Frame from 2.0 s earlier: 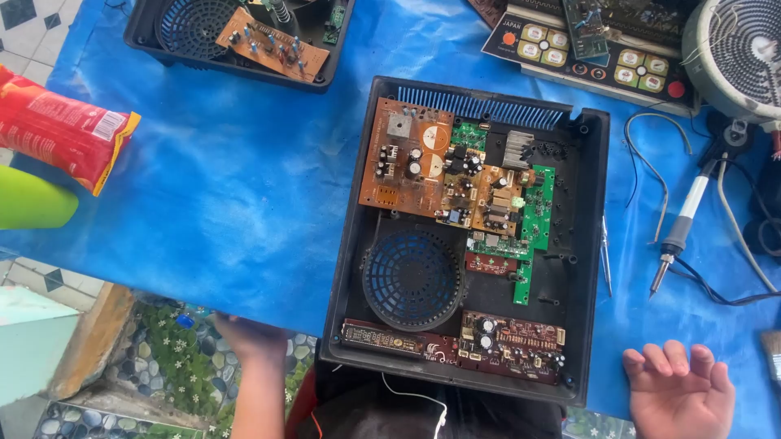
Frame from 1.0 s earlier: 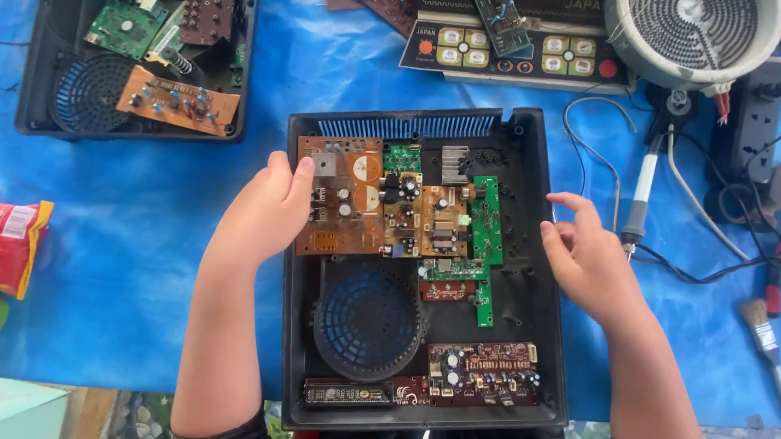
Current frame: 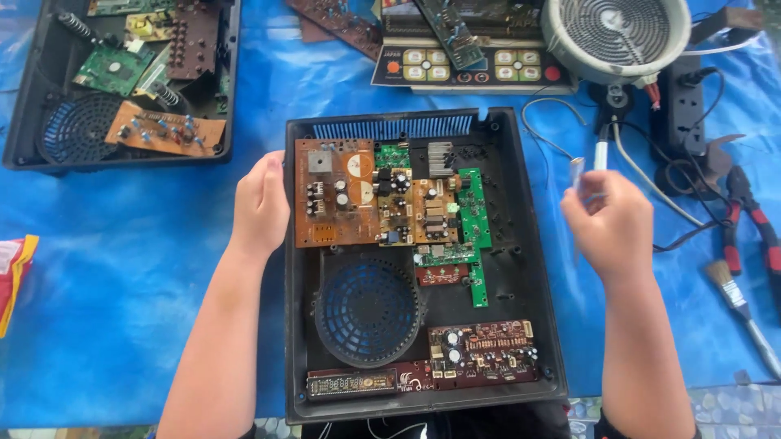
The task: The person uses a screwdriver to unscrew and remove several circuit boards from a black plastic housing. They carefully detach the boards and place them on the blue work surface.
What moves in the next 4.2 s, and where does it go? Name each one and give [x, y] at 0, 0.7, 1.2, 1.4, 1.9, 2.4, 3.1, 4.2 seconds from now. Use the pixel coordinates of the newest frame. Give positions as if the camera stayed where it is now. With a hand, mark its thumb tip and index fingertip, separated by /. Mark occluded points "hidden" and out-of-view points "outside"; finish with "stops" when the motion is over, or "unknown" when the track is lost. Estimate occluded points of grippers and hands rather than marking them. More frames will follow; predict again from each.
clear-handled tester screwdriver: [576, 201] [538, 166] [535, 171] [549, 180] [530, 187] [537, 194] [530, 185] [509, 198]
left hand: [276, 158]/[304, 165] [270, 153]/[301, 157] [273, 153]/[300, 155] [272, 153]/[299, 156] [272, 153]/[300, 159] [272, 152]/[300, 157] [266, 148]/[299, 170] [261, 149]/[301, 167]
right hand: [569, 193]/[578, 186] [554, 156]/[560, 141] [540, 162]/[547, 153] [556, 166]/[561, 159] [530, 176]/[534, 167] [537, 184]/[544, 171] [531, 175]/[546, 163] [504, 193]/[515, 180]

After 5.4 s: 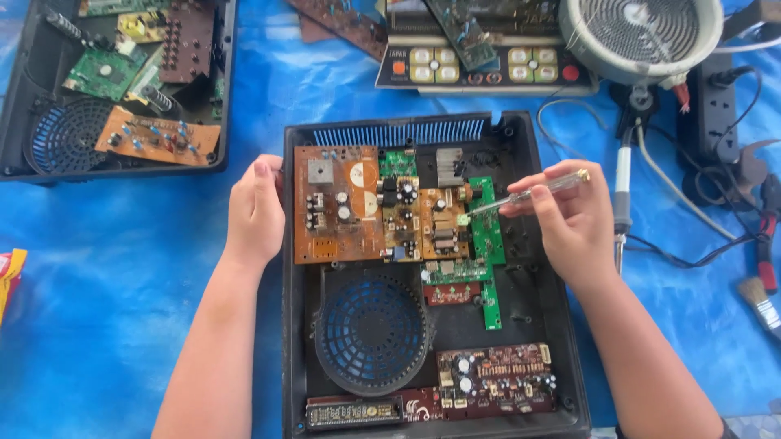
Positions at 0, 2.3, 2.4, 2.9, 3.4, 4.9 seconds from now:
clear-handled tester screwdriver: [527, 194] [610, 180] [588, 155] [520, 192] stops
left hand: [257, 161]/[298, 179] [249, 157]/[294, 174] [248, 159]/[294, 173] [252, 160]/[292, 162] [252, 156]/[297, 169] [257, 161]/[273, 139]
right hand: [536, 190]/[544, 176] [730, 90]/[632, 115] [657, 100]/[585, 138] [558, 153]/[521, 187] [544, 147]/[519, 184] [530, 153]/[523, 183]

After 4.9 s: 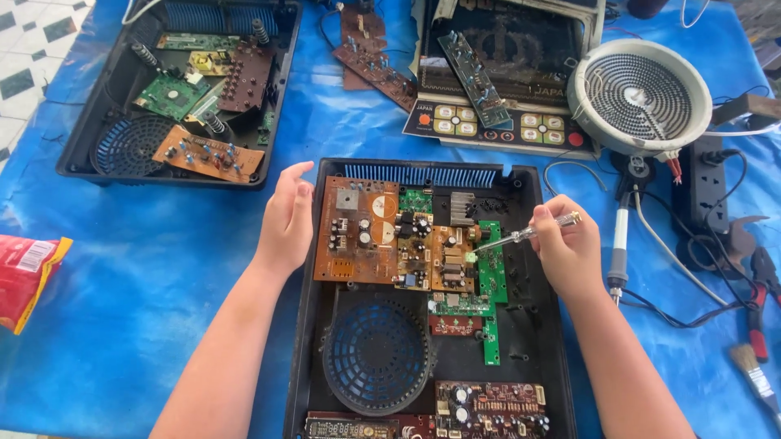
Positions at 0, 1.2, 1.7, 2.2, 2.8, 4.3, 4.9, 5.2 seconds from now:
clear-handled tester screwdriver: [526, 234] [530, 256] [522, 259] [523, 257] [525, 250] stops
right hand: [538, 206]/[531, 232] [533, 227]/[529, 251] [524, 232]/[520, 252] [526, 229]/[521, 249] [527, 225]/[522, 247] [531, 224]/[524, 244] [528, 225]/[523, 245] [537, 217]/[528, 245]

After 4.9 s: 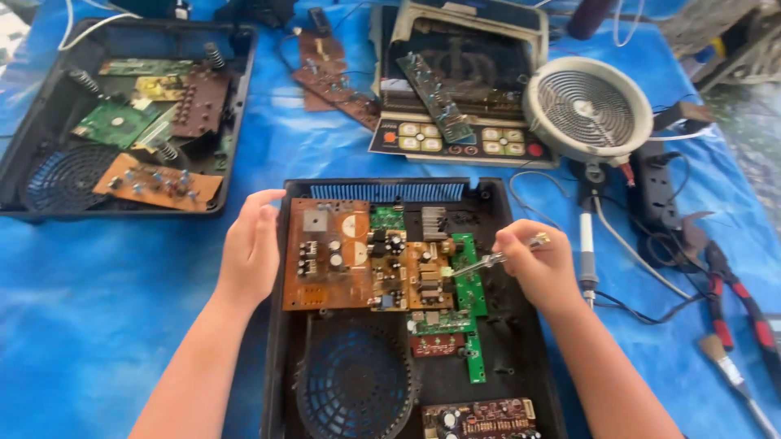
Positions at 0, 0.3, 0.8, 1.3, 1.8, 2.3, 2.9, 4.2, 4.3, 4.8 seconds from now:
clear-handled tester screwdriver: [498, 257] [502, 255] [499, 245] [498, 247] [497, 246] [499, 247] [484, 275] [491, 266] stops
left hand: [263, 208]/[287, 194] [262, 209]/[285, 197] [260, 209]/[285, 198] [260, 209]/[285, 199] [259, 210]/[286, 200] [260, 209]/[285, 200] [259, 208]/[286, 198] [425, 296]/[437, 284] [425, 296]/[437, 284] [420, 289]/[427, 289]
right hand: [498, 232]/[495, 254] [506, 225]/[500, 253] [503, 217]/[495, 239] [501, 219]/[495, 239] [501, 217]/[495, 239] [502, 219]/[495, 241] [471, 267]/[476, 276] [485, 262]/[488, 270] [490, 258]/[491, 265] [498, 254]/[495, 261]

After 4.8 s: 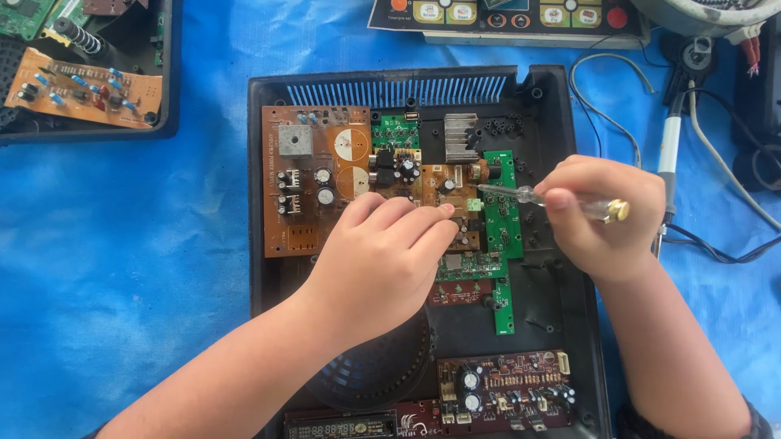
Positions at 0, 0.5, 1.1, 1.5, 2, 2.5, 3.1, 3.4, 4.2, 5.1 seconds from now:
clear-handled tester screwdriver: [547, 199] [525, 222] [499, 229] [498, 232] [501, 228] [506, 227] [508, 223] [510, 223] [551, 196] [574, 144]
left hand: [437, 234]/[446, 235] [437, 238]/[444, 235] [438, 246]/[453, 226] [437, 247]/[455, 227] [438, 246]/[455, 227] [436, 246]/[454, 227] [436, 246]/[454, 228] [434, 245]/[453, 229] [435, 249]/[457, 225] [431, 252]/[455, 231]
right hand: [556, 190]/[546, 195] [531, 211]/[533, 215] [494, 231]/[505, 233] [489, 231]/[504, 242] [491, 229]/[505, 238] [497, 225]/[508, 234] [498, 222]/[509, 233] [503, 221]/[512, 230] [575, 184]/[560, 194] [615, 96]/[598, 146]

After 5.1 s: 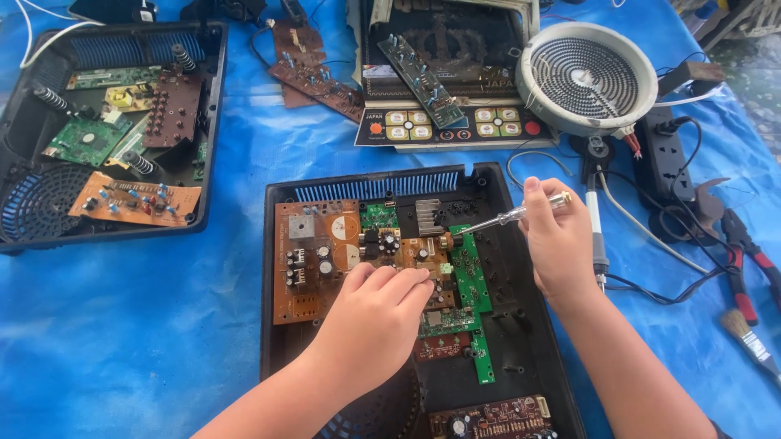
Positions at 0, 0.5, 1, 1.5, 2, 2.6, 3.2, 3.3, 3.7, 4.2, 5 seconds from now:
clear-handled tester screwdriver: [511, 216] [505, 217] [508, 218] [509, 238] [487, 256] [487, 257] [485, 260] [485, 260] [485, 262] [470, 279] [474, 276]
right hand: [531, 182]/[528, 216] [520, 185]/[518, 222] [521, 187]/[516, 221] [533, 209]/[521, 234] [485, 244]/[490, 256] [486, 244]/[491, 257] [482, 251]/[489, 260] [481, 252]/[487, 260] [482, 256]/[485, 261] [461, 286]/[470, 277] [466, 275]/[474, 275]

